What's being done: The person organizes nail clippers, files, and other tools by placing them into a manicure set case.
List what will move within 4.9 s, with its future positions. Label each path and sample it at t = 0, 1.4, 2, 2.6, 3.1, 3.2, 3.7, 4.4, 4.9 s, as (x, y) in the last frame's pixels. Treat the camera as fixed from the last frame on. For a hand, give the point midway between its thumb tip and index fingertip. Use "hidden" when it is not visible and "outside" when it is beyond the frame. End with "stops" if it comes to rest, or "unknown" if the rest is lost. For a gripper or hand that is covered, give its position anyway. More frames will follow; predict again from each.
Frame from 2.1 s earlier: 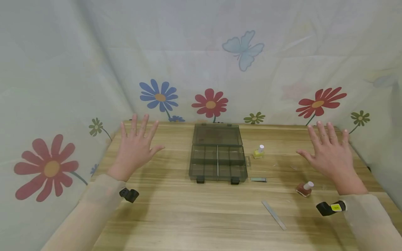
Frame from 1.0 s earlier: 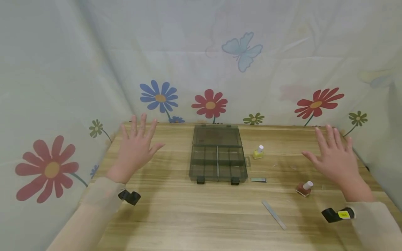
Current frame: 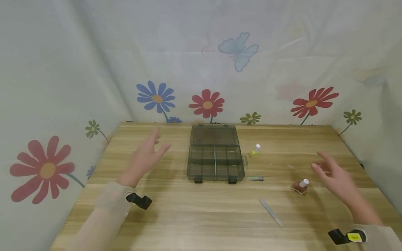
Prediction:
red nail polish bottle: (301, 186) (301, 186) (300, 185) (293, 179) (283, 170) (280, 169) (269, 163) (255, 152) (244, 148)
left hand: (163, 135) (185, 155) stops
right hand: (308, 158) (293, 188) (292, 187) (288, 181) (279, 173) (276, 171) (266, 165) (252, 155) (241, 151)

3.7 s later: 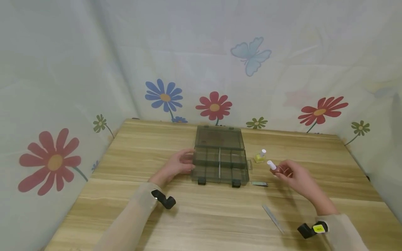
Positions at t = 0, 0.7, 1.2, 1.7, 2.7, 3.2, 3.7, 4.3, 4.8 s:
red nail polish bottle: (274, 168) (260, 156) (250, 152) (239, 154) (235, 162) stops
right hand: (271, 171) (257, 159) (247, 155) (236, 156) (232, 160) (243, 153) (253, 149) (257, 150) (254, 154)

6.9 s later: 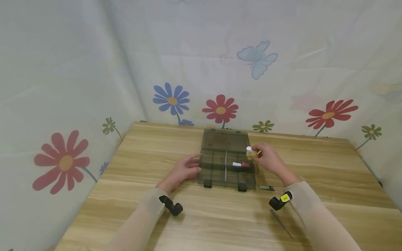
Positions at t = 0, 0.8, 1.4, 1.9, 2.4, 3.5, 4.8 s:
yellow nail polish bottle: (251, 153) (243, 158) (241, 161) stops
nail clippers: (267, 188) (267, 188) (267, 188) (267, 188) (267, 188) (265, 186) (266, 173)
right hand: (247, 154) (240, 158) (246, 158) (253, 162) (258, 169) (262, 183) (262, 173)

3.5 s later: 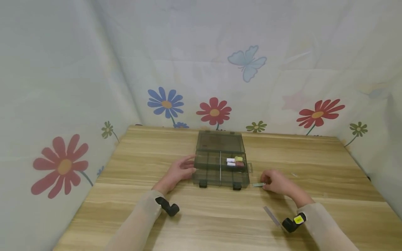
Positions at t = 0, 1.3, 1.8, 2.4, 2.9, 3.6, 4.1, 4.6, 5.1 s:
nail clippers: (259, 185) (259, 173) (263, 162) (248, 153) (238, 148) (219, 149) (209, 158) stops
right hand: (256, 182) (256, 172) (259, 162) (246, 154) (235, 150) (217, 150) (207, 157) (211, 156) (217, 158)

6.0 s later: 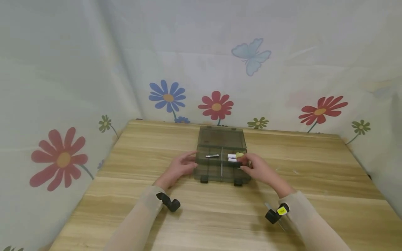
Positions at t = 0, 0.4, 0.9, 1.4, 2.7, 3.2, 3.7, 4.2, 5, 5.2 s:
metal nail file: (276, 218) (276, 218) (276, 218) (276, 218) (272, 211) (270, 210) (270, 208) (269, 203) (264, 187) (260, 183)
right hand: (235, 164) (242, 169) (251, 176) (258, 187) (268, 211) (268, 210) (265, 208) (263, 201) (257, 185) (254, 181)

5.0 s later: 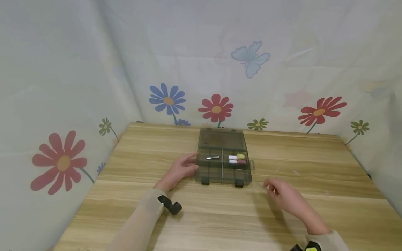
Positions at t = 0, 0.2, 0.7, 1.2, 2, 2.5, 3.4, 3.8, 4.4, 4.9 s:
metal nail file: (267, 189) (262, 185) (251, 177) (246, 175) (232, 171) (224, 169) (208, 165) (207, 165) (207, 174) (207, 174)
right hand: (260, 187) (256, 182) (245, 176) (240, 174) (226, 170) (219, 168) (205, 164) (203, 165) (204, 164) (206, 164)

